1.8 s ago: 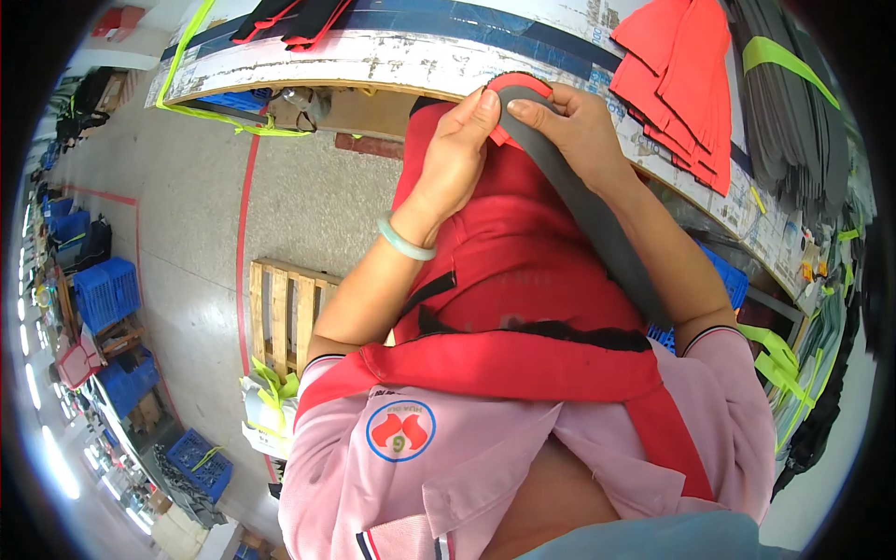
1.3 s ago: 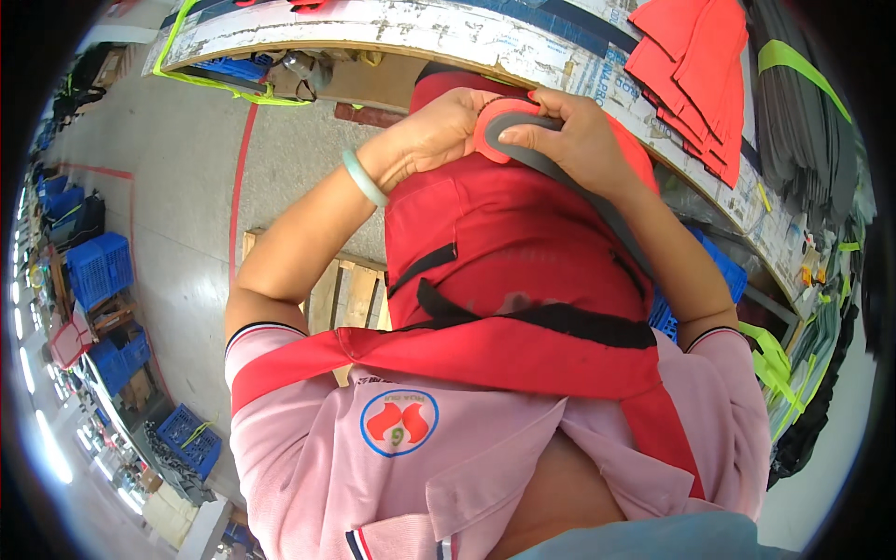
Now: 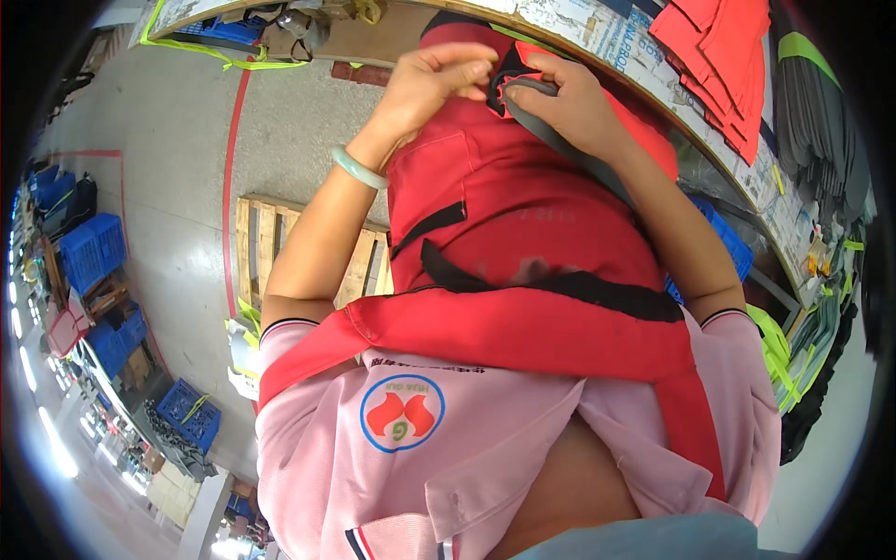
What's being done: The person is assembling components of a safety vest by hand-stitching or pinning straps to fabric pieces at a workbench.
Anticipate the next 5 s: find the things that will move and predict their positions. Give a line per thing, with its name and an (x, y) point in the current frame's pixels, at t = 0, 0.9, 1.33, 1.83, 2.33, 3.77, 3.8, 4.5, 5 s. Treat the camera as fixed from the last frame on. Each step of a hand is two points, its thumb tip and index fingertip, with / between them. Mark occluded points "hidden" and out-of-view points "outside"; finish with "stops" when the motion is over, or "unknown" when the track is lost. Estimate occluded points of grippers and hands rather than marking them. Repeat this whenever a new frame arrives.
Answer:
gray foam padding strip: (594, 168) (591, 161) (570, 165) (545, 146) (551, 165) (555, 147) (550, 139) (546, 147) (542, 136)
red and black fabric strap sleeve: (638, 134) (620, 107) outside (410, 38) (396, 38) (395, 41) (397, 43) (386, 47) (392, 39)
left hand: (490, 68)/(493, 64) (512, 79)/(509, 72) (442, 60)/outside (448, 22)/(465, 20) (439, 27)/(468, 28) (448, 37)/(461, 39) (450, 34)/(465, 37) (433, 42)/(449, 31) (450, 34)/(459, 32)
right hand: (514, 97)/(513, 86) (510, 73)/(515, 60) (486, 29)/(477, 0) (460, 41)/outside (486, 104)/(460, 67) (478, 101)/(453, 70) (479, 96)/(453, 65) (483, 109)/(452, 78) (472, 95)/(462, 80)

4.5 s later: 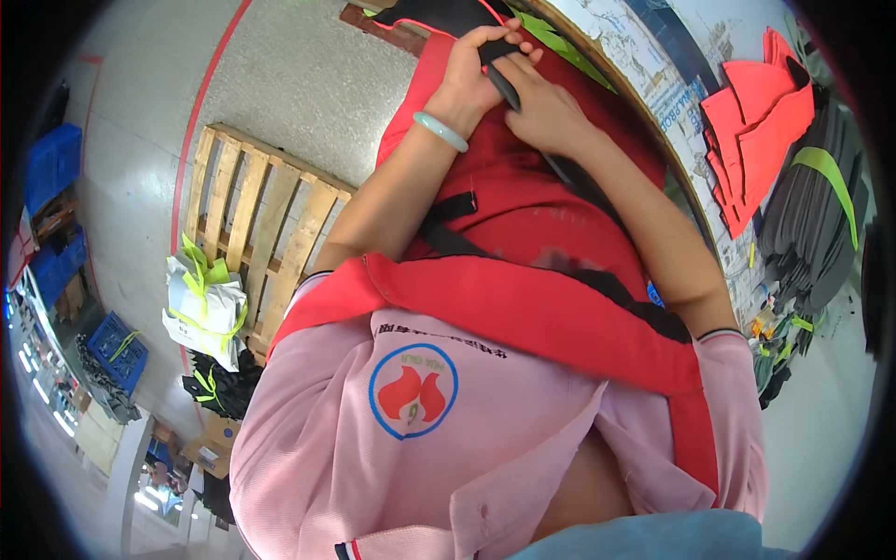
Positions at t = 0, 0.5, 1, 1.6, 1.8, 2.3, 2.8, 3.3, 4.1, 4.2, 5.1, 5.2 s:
gray foam padding strip: (566, 171) (564, 158) (570, 184) (569, 149) (571, 175) (562, 152) (529, 114) (560, 164) (556, 155) (557, 152) (524, 117) (513, 93)
red and black fabric strap sleeve: (445, 14) (453, 9) (466, 18) (457, 9) (476, 22) (464, 12) (464, 17) (470, 23) (470, 19) (468, 13) (476, 24) (474, 22)
left hand: (496, 29)/(515, 24) (514, 26)/(523, 29) (504, 25)/(526, 35) (511, 20)/(531, 34) (511, 28)/(528, 35) (513, 26)/(528, 29) (513, 34)/(522, 34) (507, 23)/(516, 33) (510, 26)/(519, 31) (515, 30)/(521, 33) (513, 35)/(520, 37) (509, 29)/(520, 30)
right hand: (517, 112)/(497, 70) (512, 94)/(505, 75) (528, 129)/(518, 97) (519, 93)/(499, 56) (526, 119)/(517, 88) (517, 98)/(502, 62) (523, 131)/(518, 100) (517, 115)/(511, 81) (515, 106)/(509, 73) (513, 106)/(507, 77) (528, 143)/(515, 94) (516, 112)/(500, 64)

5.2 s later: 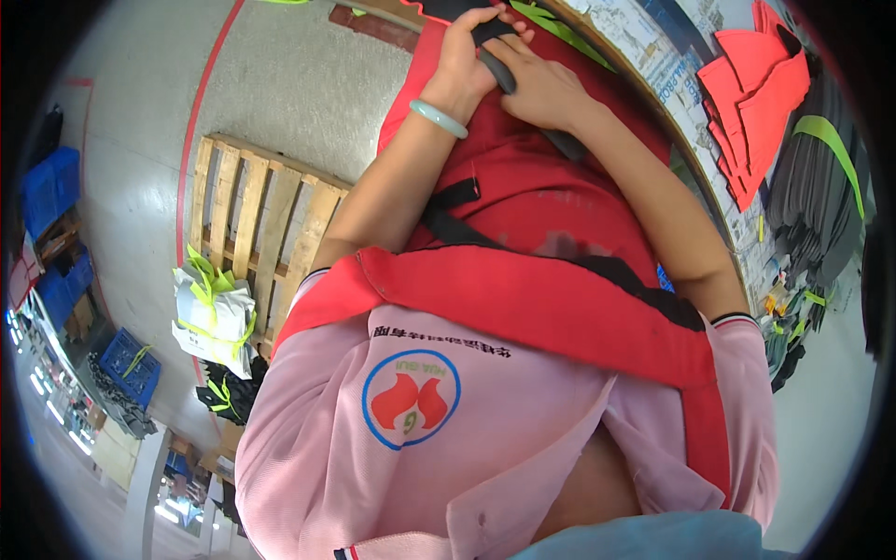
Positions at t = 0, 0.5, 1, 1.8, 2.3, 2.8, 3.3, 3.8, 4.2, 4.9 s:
gray foam padding strip: (503, 76) (548, 130) (516, 95) (516, 100) (513, 97) (512, 89) (511, 86) (488, 71) hidden hidden
red and black fabric strap sleeve: (455, 8) (452, 6) (486, 28) (492, 37) (475, 21) (446, 1) outside outside (367, 25) (662, 40)
left hand: (492, 12)/(503, 13) (492, 9)/(501, 15) (499, 15)/(514, 19) (495, 15)/(511, 17) (481, 9)/(497, 12) (482, 14)/(499, 15) (490, 13)/(501, 13) (473, 11)/(491, 11) (447, 62)/(463, 54) (623, 123)/(636, 153)
right hand: (508, 95)/(486, 48) (509, 87)/(491, 59) (522, 109)/(502, 70) (522, 115)/(508, 81) (526, 118)/(497, 70) (527, 86)/(498, 68) (526, 78)/(501, 61) (517, 79)/(498, 66) (489, 117)/(470, 107) outside

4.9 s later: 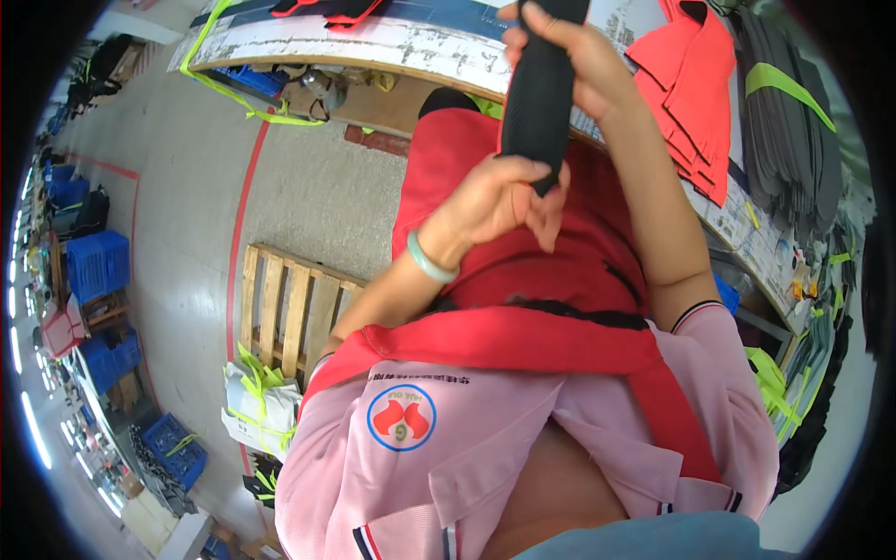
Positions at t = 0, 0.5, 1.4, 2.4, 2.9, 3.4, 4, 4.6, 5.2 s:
red and black fabric strap sleeve: (540, 87) (557, 58) (391, 63) (348, 65) (363, 85) (400, 137) (370, 116) (382, 125) (412, 143)
left hand: (540, 167)/(561, 186) (533, 165)/(520, 205) (445, 87)/(459, 94) (469, 112)/(467, 103) (470, 136)/(470, 119) (318, 95)/(324, 92) (429, 119)/(441, 119) (473, 137)/(483, 133) (300, 124)/(309, 120)
right hand: (529, 11)/(504, 19) outside (519, 137)/(497, 102) (494, 118)/(498, 128) (491, 148)/(497, 151) (505, 183)/(513, 187) (559, 111)/(549, 110) (514, 145)/(505, 142) (534, 161)/(522, 147)

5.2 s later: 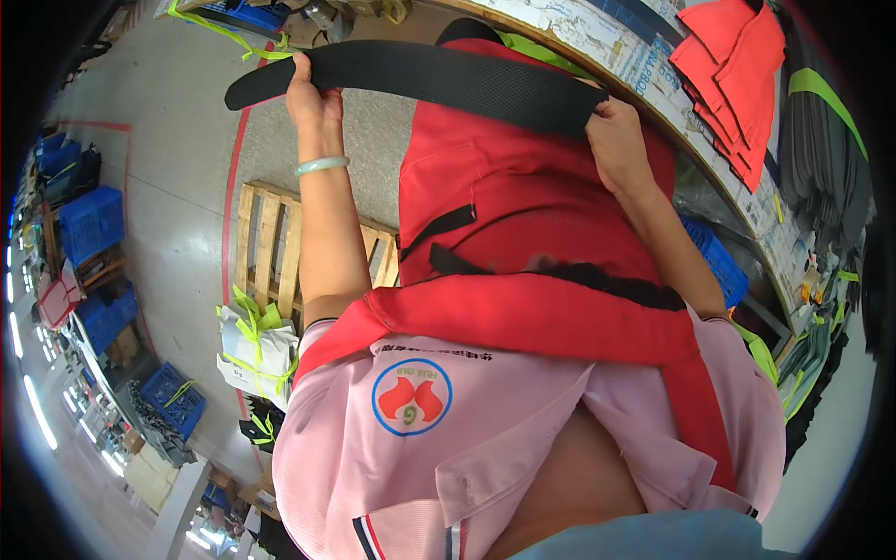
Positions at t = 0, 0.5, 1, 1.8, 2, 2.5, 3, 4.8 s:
red and black fabric strap sleeve: (427, 74) (411, 53) (383, 28) (402, 22) (479, 94) (457, 190) (472, 190) (518, 186)
left hand: (296, 55)/(307, 50) (509, 88)/(507, 78) (537, 107)/(537, 94) outside (461, 104)/(466, 100) (546, 117)/(540, 120) (561, 86)/(564, 96) (585, 150)/(590, 145)
right hand: (568, 107)/(556, 90) (554, 108)/(546, 108) (537, 91)/(533, 93) (497, 117)/(486, 103) outside (523, 38)/(523, 53) (754, 140)/(748, 127) (760, 231)/(762, 220)

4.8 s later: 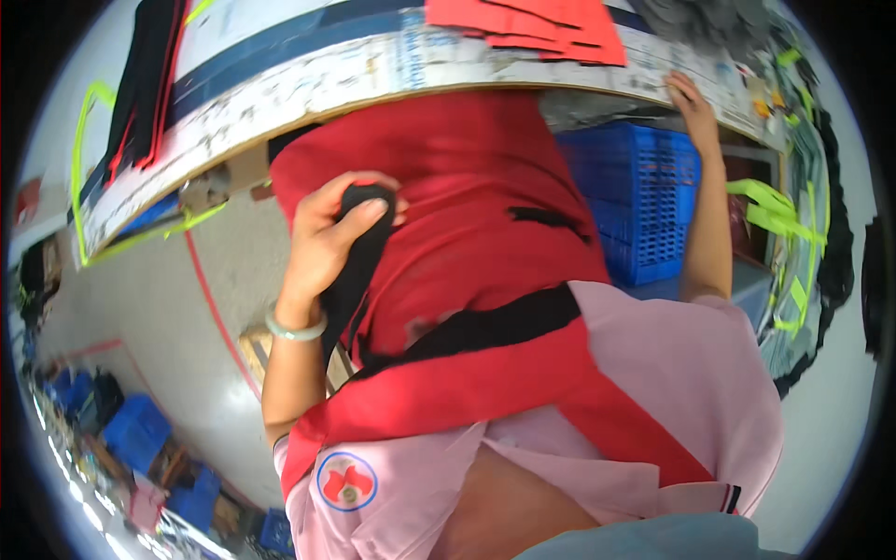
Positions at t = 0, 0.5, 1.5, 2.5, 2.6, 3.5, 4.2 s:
red and black fabric strap sleeve: (350, 280) (347, 295) (342, 301) (340, 304) (343, 309) (281, 333) (273, 341)
thin metal needle: hidden hidden (395, 192) (379, 190) (396, 191) (411, 221) (416, 197)
left hand: (385, 202)/(394, 187) (394, 187)/(405, 172) (394, 211)/(402, 206) (367, 201)/(374, 189) (373, 209)/(381, 193) (424, 240)/(423, 225) (411, 227)/(416, 210)
right hand: (674, 90)/(669, 78) (632, 64)/(623, 60) (408, 193)/(416, 219) (398, 200)/(395, 216) (415, 188)/(417, 198) (425, 219)/(439, 210) (434, 199)/(445, 206)

